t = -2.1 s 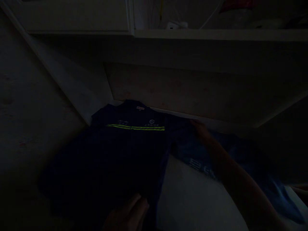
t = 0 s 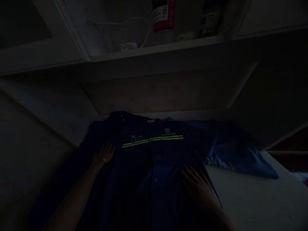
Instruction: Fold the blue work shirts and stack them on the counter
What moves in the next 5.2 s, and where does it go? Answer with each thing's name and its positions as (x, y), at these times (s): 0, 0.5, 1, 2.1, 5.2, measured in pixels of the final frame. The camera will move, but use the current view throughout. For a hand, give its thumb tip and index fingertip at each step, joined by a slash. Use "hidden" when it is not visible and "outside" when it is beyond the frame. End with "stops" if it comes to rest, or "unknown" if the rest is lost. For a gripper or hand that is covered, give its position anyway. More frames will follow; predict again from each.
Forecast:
navy work shirt with thin reflective stripes: (154, 180) (154, 180) (153, 181) (162, 172) (144, 149)
right hand: (184, 183)/(179, 171) (183, 183)/(180, 171) (184, 182)/(180, 171) (192, 124)/(194, 125) (169, 136)/(171, 137)

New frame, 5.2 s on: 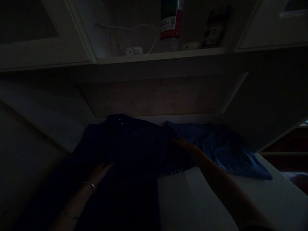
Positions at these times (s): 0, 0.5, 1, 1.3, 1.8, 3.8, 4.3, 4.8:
navy work shirt with thin reflective stripes: (144, 154) (158, 141) (205, 140) (202, 143) (207, 148) (226, 141) stops
navy work shirt with wide reflective stripes: (91, 189) (91, 189) (91, 189) (91, 189) (91, 189) hidden (129, 176) (155, 188)
left hand: (112, 162)/(110, 162) (132, 157)/(126, 151) (177, 144)/(176, 138) (184, 160)/(185, 153) (194, 162)/(192, 158) unknown
right hand: (170, 140)/(171, 141) (182, 120)/(180, 117) (240, 131)/(243, 127) (225, 164)/(220, 154) (242, 161)/(234, 156) unknown

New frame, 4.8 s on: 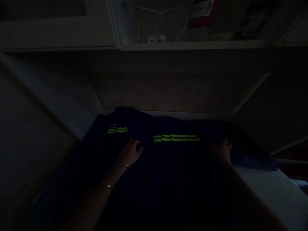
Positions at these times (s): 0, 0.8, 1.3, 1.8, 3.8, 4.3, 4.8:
navy work shirt with wide reflective stripes: (168, 180) (160, 168) (158, 166) (157, 167) (160, 170) (162, 161) (163, 157)
left hand: (142, 148)/(140, 144) (116, 145)/(114, 149) (121, 173)/(121, 170) (122, 175)/(124, 171) (112, 136)/(110, 136) (124, 136)/(124, 133) (126, 137)/(124, 132)
right hand: (208, 140)/(216, 137) (181, 117)/(181, 116) (166, 124)/(170, 125) (169, 107)/(170, 105) unknown

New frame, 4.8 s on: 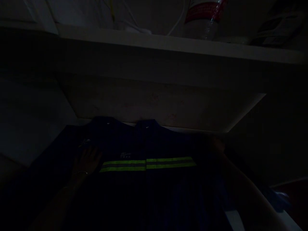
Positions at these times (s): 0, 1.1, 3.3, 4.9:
navy work shirt with wide reflective stripes: (146, 191) (143, 216) (157, 221) hidden
left hand: (100, 158)/(100, 150) (71, 174)/(70, 186) (122, 168)/(120, 159) unknown
right hand: (209, 139)/(208, 138) (197, 211)/(191, 200) (195, 168)/(189, 160) unknown

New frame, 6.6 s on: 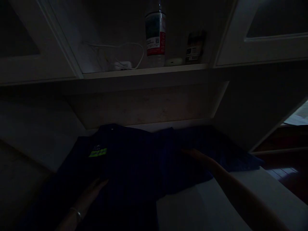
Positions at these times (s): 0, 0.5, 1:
navy work shirt with wide reflective stripes: (152, 168) (174, 159) (198, 149)

